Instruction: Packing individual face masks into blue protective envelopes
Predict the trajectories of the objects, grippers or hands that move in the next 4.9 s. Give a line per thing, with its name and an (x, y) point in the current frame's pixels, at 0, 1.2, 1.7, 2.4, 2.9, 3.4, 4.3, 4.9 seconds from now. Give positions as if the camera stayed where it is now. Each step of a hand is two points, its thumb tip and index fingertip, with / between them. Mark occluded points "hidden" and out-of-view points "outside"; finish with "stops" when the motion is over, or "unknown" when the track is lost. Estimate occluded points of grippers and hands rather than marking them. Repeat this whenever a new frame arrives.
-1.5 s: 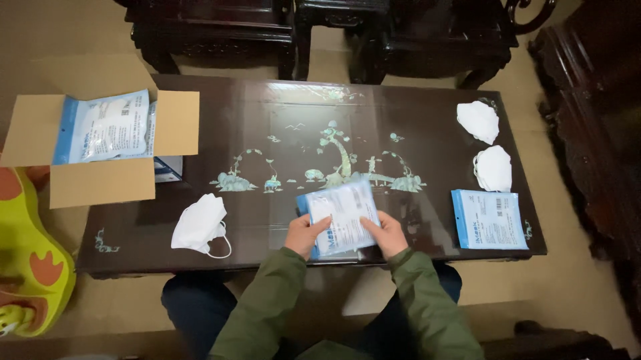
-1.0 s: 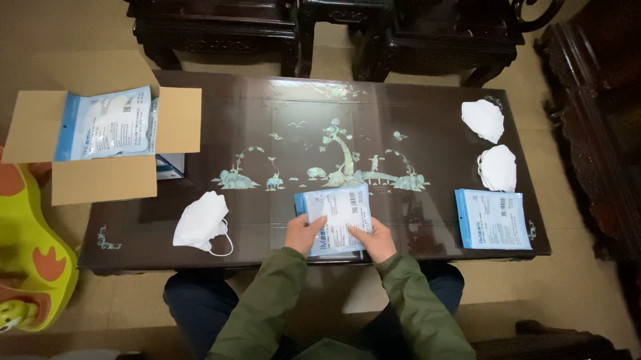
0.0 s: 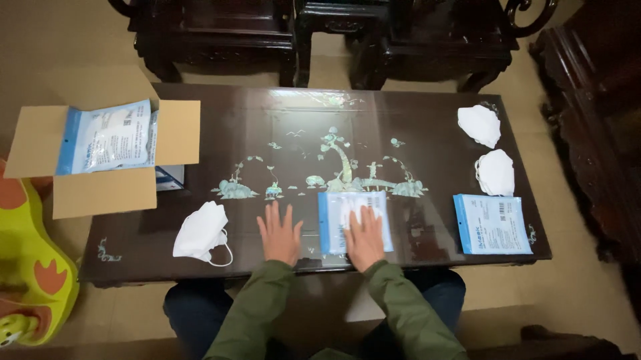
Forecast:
blue and clear mask envelope: (355, 222) (410, 219) stops
white folded face mask: (200, 231) (200, 231) (209, 224) (207, 225) (200, 224) (305, 223) (319, 239) (315, 233)
left hand: (301, 222)/(289, 207) (240, 214)/(236, 206) (210, 231)/(189, 229) (201, 231)/(189, 232) (199, 235)/(191, 239) (282, 212)/(276, 203) (321, 235)/(319, 221) (316, 219)/(314, 224)
right hand: (346, 229)/(351, 212) (330, 232)/(338, 214) (330, 231)/(338, 213) (329, 231)/(337, 214) (330, 230)/(338, 213) (315, 237)/(314, 234) (328, 230)/(328, 226) (374, 218)/(395, 209)

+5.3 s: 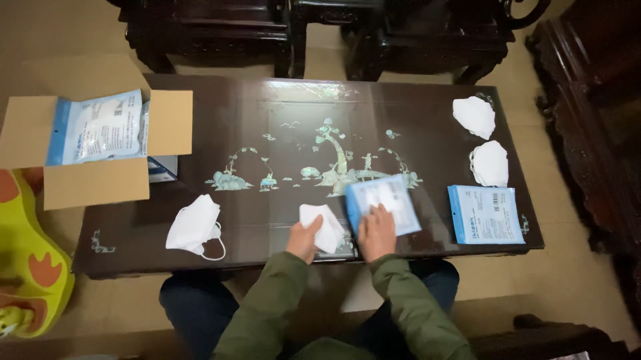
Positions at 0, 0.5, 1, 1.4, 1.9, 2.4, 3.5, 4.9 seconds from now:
blue and clear mask envelope: (383, 207) (365, 201) (361, 208) (342, 217) (341, 223) (338, 225) (403, 208) (406, 209)
white folded face mask: (322, 226) (338, 226) (341, 217) hidden hidden hidden hidden hidden
left hand: (325, 215)/(322, 218) (340, 218)/(337, 221) (341, 181)/(347, 201) (332, 205)/(330, 211) (327, 214)/(327, 220) (322, 221)/(315, 230) (298, 222)/(287, 206) (202, 227)/(182, 227)
right hand: (362, 220)/(364, 219) (357, 220)/(361, 217) (347, 226)/(350, 229) (359, 228)/(372, 215) (365, 216)/(364, 215) (346, 224)/(355, 220) (402, 215)/(405, 198) (323, 224)/(330, 206)

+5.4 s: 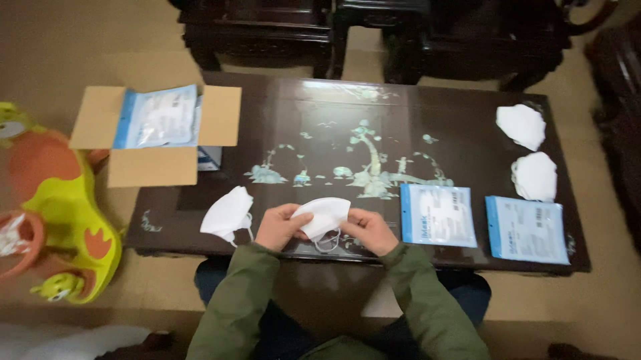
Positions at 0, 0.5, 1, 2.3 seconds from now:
white folded face mask: (322, 215) (351, 204) (348, 221) (346, 222)
left hand: (312, 218)/(307, 210) (338, 209)/(334, 208) (345, 229)/(342, 215) (353, 214)/(347, 222)
right hand: (337, 225)/(335, 214) (357, 214)/(356, 215) (366, 217)/(358, 210) (411, 219)/(416, 220)

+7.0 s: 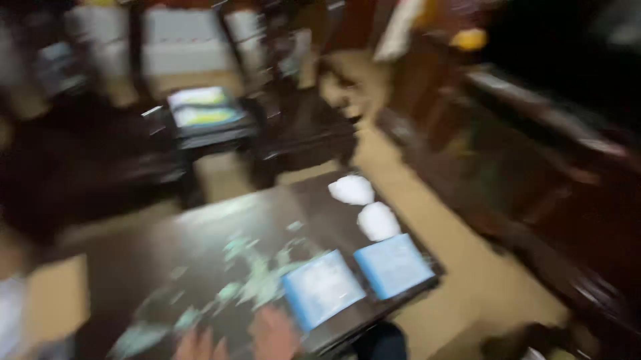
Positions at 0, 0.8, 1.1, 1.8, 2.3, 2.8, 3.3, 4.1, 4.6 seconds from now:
blue and clear mask envelope: (322, 289) (322, 289) (322, 289) (322, 289) (322, 289) (322, 289) (322, 289) (319, 287) (290, 306)
white folded face mask: hidden outside outside (229, 343) (238, 321) (247, 346) (239, 337) (243, 339) (263, 342)
left hand: (228, 347)/(220, 337) outside outside (220, 342)/(209, 338) (240, 329)/(236, 334) (241, 351)/(238, 337) (216, 338)/(229, 332) (239, 334)/(240, 335) (261, 334)/(260, 338)
right hand: (261, 319)/(266, 318) (249, 343)/(251, 323) (249, 343)/(249, 323) (248, 345)/(248, 342) (247, 332)/(249, 330) (261, 308)/(254, 322) (252, 328)/(258, 322) (302, 303)/(310, 303) (286, 324)/(289, 317)

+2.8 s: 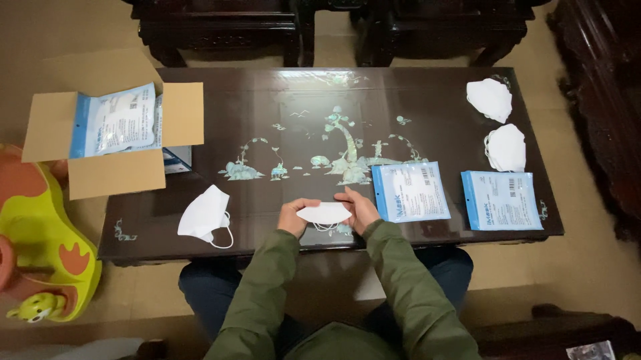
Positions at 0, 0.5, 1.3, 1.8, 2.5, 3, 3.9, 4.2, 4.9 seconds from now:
blue and clear mask envelope: (411, 192) (411, 192) (406, 191) (372, 197) (366, 203) (353, 206) (348, 211) (348, 211) (403, 196)
white folded face mask: (324, 213) (319, 204) (323, 207) (337, 216) (346, 210) hidden hidden hidden hidden
left hand: (317, 215)/(317, 203) (301, 197)/(312, 196) (320, 202)/(320, 203) (337, 209)/(334, 211) (339, 195)/(350, 210) (336, 208)/(334, 208) (334, 213)/(328, 210) (334, 214)/(317, 194) (307, 203)/(293, 189)
right hand: (345, 188)/(334, 196) (331, 201)/(337, 198) (384, 199)/(391, 202) (363, 211)/(367, 206) (353, 218)/(360, 220) (379, 207)/(400, 194) (362, 208)/(384, 191) (340, 212)/(347, 195) (381, 199)/(387, 181)

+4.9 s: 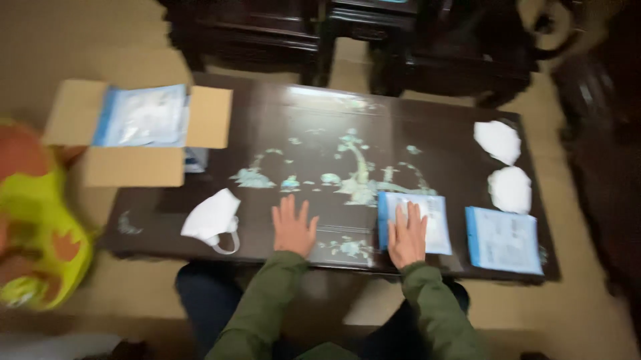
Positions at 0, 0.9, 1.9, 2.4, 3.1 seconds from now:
white folded face mask: (211, 217) (218, 211) (332, 209) (328, 232) (324, 225)
left hand: (318, 217)/(306, 202) (226, 222)/(202, 213) (324, 219)/(318, 219) (319, 228)/(324, 219) (327, 214)/(326, 220)
right hand: (390, 223)/(398, 206) (336, 234)/(341, 217) (336, 217)/(338, 227) (347, 224)/(342, 217) (360, 215)/(368, 211)

